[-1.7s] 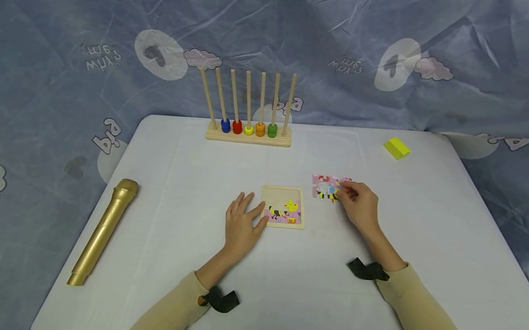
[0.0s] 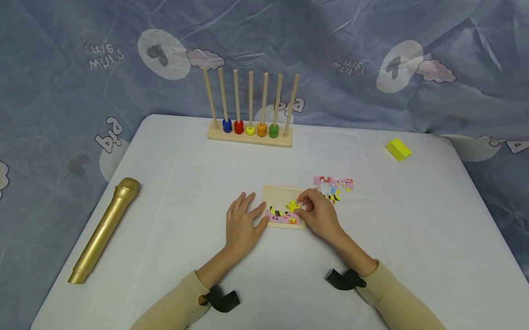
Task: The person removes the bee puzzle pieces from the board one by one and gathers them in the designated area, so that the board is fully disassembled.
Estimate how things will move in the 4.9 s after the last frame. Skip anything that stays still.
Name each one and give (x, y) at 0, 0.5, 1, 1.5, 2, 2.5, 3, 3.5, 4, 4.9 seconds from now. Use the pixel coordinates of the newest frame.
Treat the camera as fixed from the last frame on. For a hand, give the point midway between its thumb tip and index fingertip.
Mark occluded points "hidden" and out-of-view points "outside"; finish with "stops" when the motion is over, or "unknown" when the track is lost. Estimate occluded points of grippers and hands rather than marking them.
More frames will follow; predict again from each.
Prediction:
puzzle piece with yellow bee head: (294, 206) (294, 207) (294, 208) (294, 206) (322, 192) (353, 190) (349, 195) stops
right hand: (303, 207) (303, 208) (303, 209) (303, 206) (332, 192) (365, 188) (360, 192) (360, 193) (361, 191) (285, 206)

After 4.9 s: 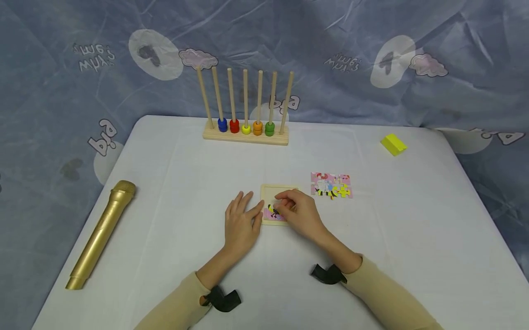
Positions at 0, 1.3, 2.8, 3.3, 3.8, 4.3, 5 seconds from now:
pink corner puzzle piece with bee tail: (269, 213) (269, 212) (317, 197) stops
right hand: (282, 204) (278, 216) (324, 193) (327, 197) (327, 199) (326, 200) (328, 191)

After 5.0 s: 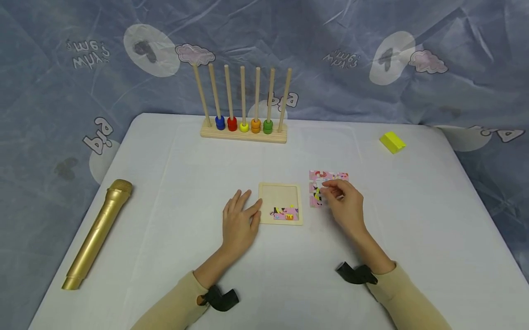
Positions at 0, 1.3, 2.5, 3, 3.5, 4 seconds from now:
pink edge puzzle piece with bee belly: (279, 214) (279, 213) (291, 205) (339, 194) (331, 200) (331, 200)
right hand: (327, 190) (288, 215) (305, 203) (349, 192) (344, 198) (343, 200)

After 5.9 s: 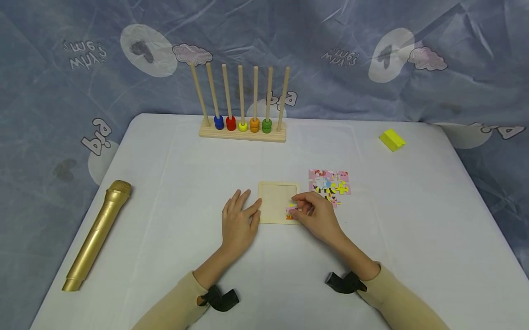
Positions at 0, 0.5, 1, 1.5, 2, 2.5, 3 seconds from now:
pink corner puzzle piece with orange pot: (292, 214) (293, 212) (292, 213) (291, 213) (317, 203) (347, 198) hidden
right hand: (299, 207) (300, 212) (300, 215) (300, 212) (326, 200) (358, 196) unknown

